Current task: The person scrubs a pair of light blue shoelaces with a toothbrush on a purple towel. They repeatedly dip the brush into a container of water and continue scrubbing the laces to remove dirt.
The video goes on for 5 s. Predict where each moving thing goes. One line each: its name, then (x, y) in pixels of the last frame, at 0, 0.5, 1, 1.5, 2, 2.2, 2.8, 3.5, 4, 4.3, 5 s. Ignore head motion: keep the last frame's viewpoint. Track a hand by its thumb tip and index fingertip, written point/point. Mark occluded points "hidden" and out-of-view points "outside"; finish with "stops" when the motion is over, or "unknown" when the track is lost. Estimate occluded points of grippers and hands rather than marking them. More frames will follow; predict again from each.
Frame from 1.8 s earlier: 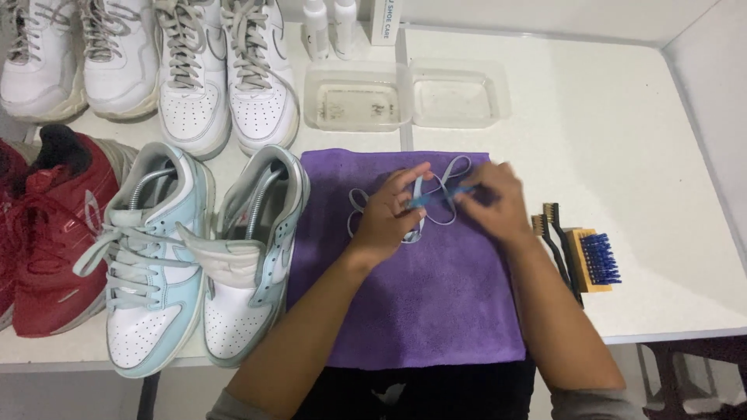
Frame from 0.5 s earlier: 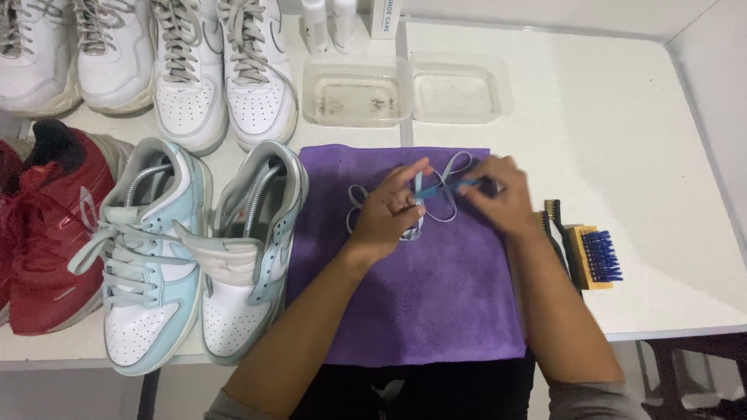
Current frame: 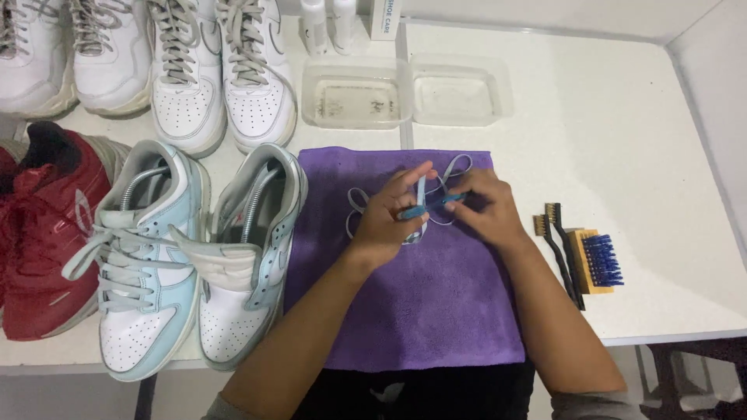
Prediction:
blue toothbrush: (441, 202) (457, 184) (456, 186) (441, 200) (458, 184) (458, 183) (459, 180) (444, 196) (462, 180) (470, 179) (455, 191)
right hand: (441, 204)/(449, 194) (460, 188)/(466, 179) (457, 187)/(466, 177) (445, 201)/(453, 190) (460, 187)/(469, 178) (458, 187)/(466, 177) (461, 183)/(471, 174) (444, 198)/(453, 185) (463, 184)/(474, 176) (472, 182)/(483, 174) (455, 191)/(467, 181)

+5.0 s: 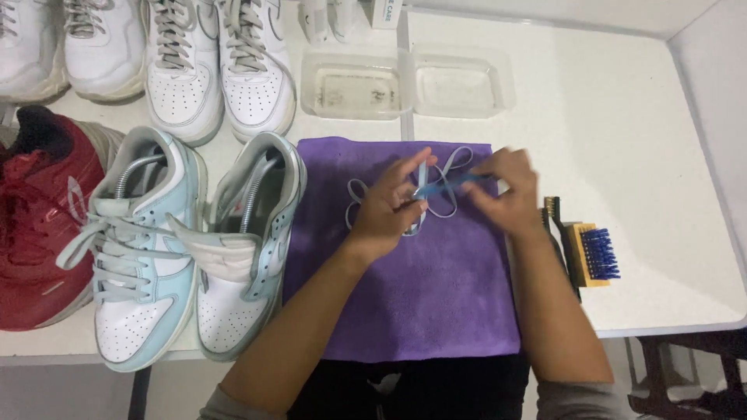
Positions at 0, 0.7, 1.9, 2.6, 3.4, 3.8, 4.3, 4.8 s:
blue toothbrush: (456, 183) (450, 184) (469, 154) (482, 176) (514, 162) (520, 161) (520, 156) (460, 165)
light blue shoelace: (421, 187) (420, 187) (427, 194) (438, 202) (455, 202) (454, 200) (451, 199) (417, 184)
left hand: (424, 207)/(425, 150) (420, 202)/(431, 148) (431, 214)/(434, 158) (442, 223)/(459, 171) (442, 224)/(459, 216) (441, 223)/(455, 220) (438, 220)/(455, 204) (416, 197)/(425, 163)
right hand: (456, 183)/(469, 173) (453, 182)/(467, 172) (439, 182)/(444, 154) (442, 180)/(444, 176) (481, 157)/(481, 155) (485, 154)/(483, 152) (486, 152)/(487, 148) (471, 170)/(474, 153)

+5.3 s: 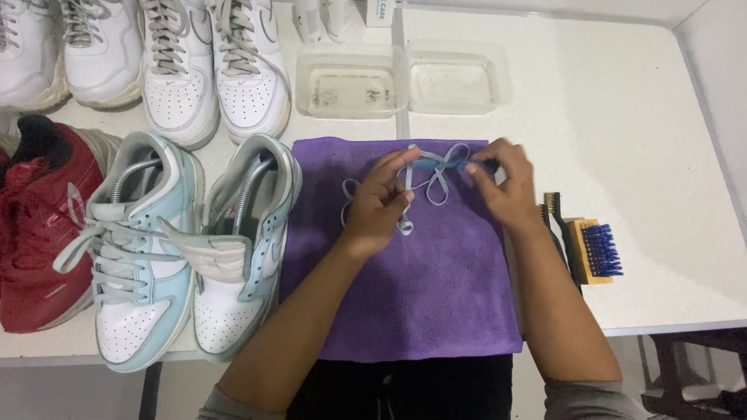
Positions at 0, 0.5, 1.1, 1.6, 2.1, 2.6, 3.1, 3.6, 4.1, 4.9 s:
blue toothbrush: (453, 165) (453, 168) (487, 147) (447, 132) (409, 105) (451, 112) (454, 167) stops
left hand: (409, 195)/(415, 152) (411, 198)/(418, 156) (411, 195)/(409, 148) (403, 198)/(408, 152) (394, 196)/(403, 153) (394, 197)/(403, 154) (397, 197)/(399, 149) (410, 200)/(415, 150) (412, 207)/(419, 155) (413, 208)/(419, 154)
right hand: (466, 165)/(473, 159) (462, 168)/(470, 162) (495, 151)/(503, 149) (457, 139)/(468, 139) (421, 105)/(431, 102) (469, 116)/(479, 117) (465, 171)/(474, 164) stops

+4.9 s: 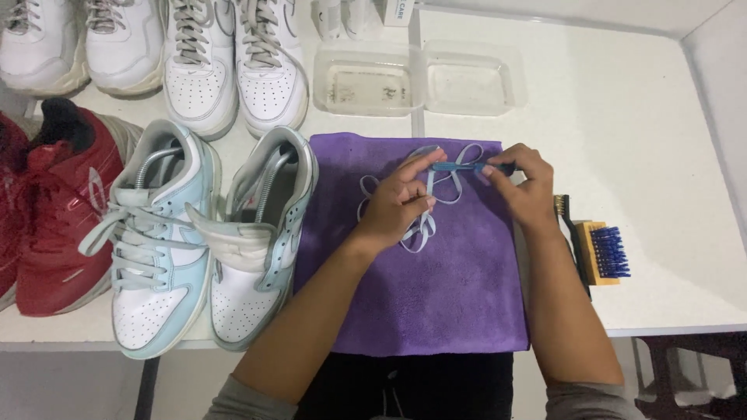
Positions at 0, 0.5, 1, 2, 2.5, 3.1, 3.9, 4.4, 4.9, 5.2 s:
blue toothbrush: (473, 167) (468, 176) (504, 151) (544, 148) (515, 149) (460, 173) (464, 179) (472, 165) (453, 190) (456, 186)
light blue shoelace: (428, 189) (429, 190) (427, 186) (453, 206) (444, 202) (424, 190) (421, 185) (424, 183) stops
left hand: (430, 204)/(439, 152) (430, 202)/(442, 156) (426, 201)/(435, 149) (436, 225)/(458, 211) (432, 220)/(452, 194) (420, 199)/(435, 161) (414, 199)/(423, 153) (423, 198)/(429, 146) stops
right hand: (483, 170)/(489, 163) (475, 174)/(482, 169) (509, 157)/(513, 156) (483, 163)/(488, 156) (479, 163)/(484, 151) (471, 178)/(476, 167) (470, 177)/(478, 171) (487, 169)/(495, 164) (461, 189)/(468, 181) (466, 187)/(474, 180)

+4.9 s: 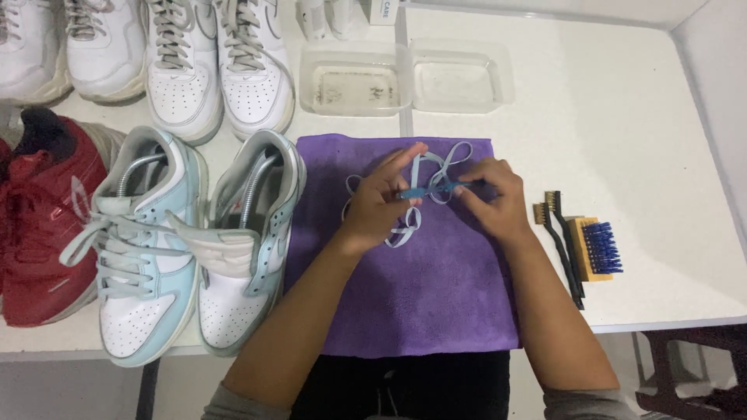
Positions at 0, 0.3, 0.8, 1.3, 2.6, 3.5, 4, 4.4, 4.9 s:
blue toothbrush: (444, 189) (447, 185) (461, 163) (511, 156) (447, 180) (455, 174) (456, 179) (459, 170) (473, 157)
light blue shoelace: (414, 184) (415, 183) (434, 199) (438, 200) (414, 184) stops
left hand: (414, 201)/(419, 146) (415, 199)/(420, 144) (422, 219)/(438, 174) (421, 222)/(438, 182) (413, 196)/(419, 152) (412, 197)/(417, 153) (412, 200)/(419, 156) (416, 203)/(424, 154) (418, 204)/(422, 149)
right hand: (452, 188)/(459, 180) (457, 185)/(465, 178) (466, 176)/(453, 149) (473, 167)/(469, 141) (449, 181)/(462, 172) (461, 172)/(478, 167) (457, 178)/(473, 169) (462, 171)/(475, 163) (481, 158)/(495, 155)

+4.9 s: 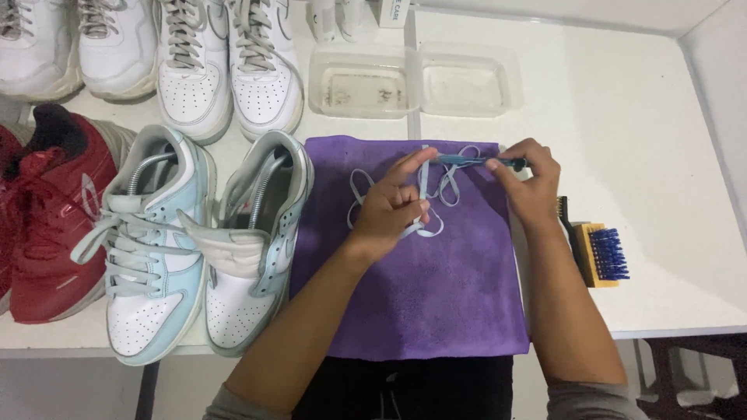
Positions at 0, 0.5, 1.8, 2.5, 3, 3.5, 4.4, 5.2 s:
blue toothbrush: (479, 161) (469, 168) (450, 107) (458, 167) (469, 172) (471, 168) (478, 182) (465, 200)
light blue shoelace: (424, 187) (425, 189) (407, 185) (416, 188) (421, 189) (424, 189) (436, 205) (441, 208)
left hand: (424, 207)/(429, 152) (423, 208)/(428, 162) (408, 191)/(411, 146) (416, 195)/(421, 146) (421, 201)/(429, 151) (424, 203)/(433, 153) (435, 223)/(456, 173) (436, 234)/(464, 188)
right hand: (487, 163)/(501, 160) (474, 168)/(487, 163) (455, 105)/(480, 108) (462, 169)/(477, 164) (471, 171)/(488, 165) (473, 168)/(490, 163) (478, 181)/(493, 175) (485, 173)/(499, 192)

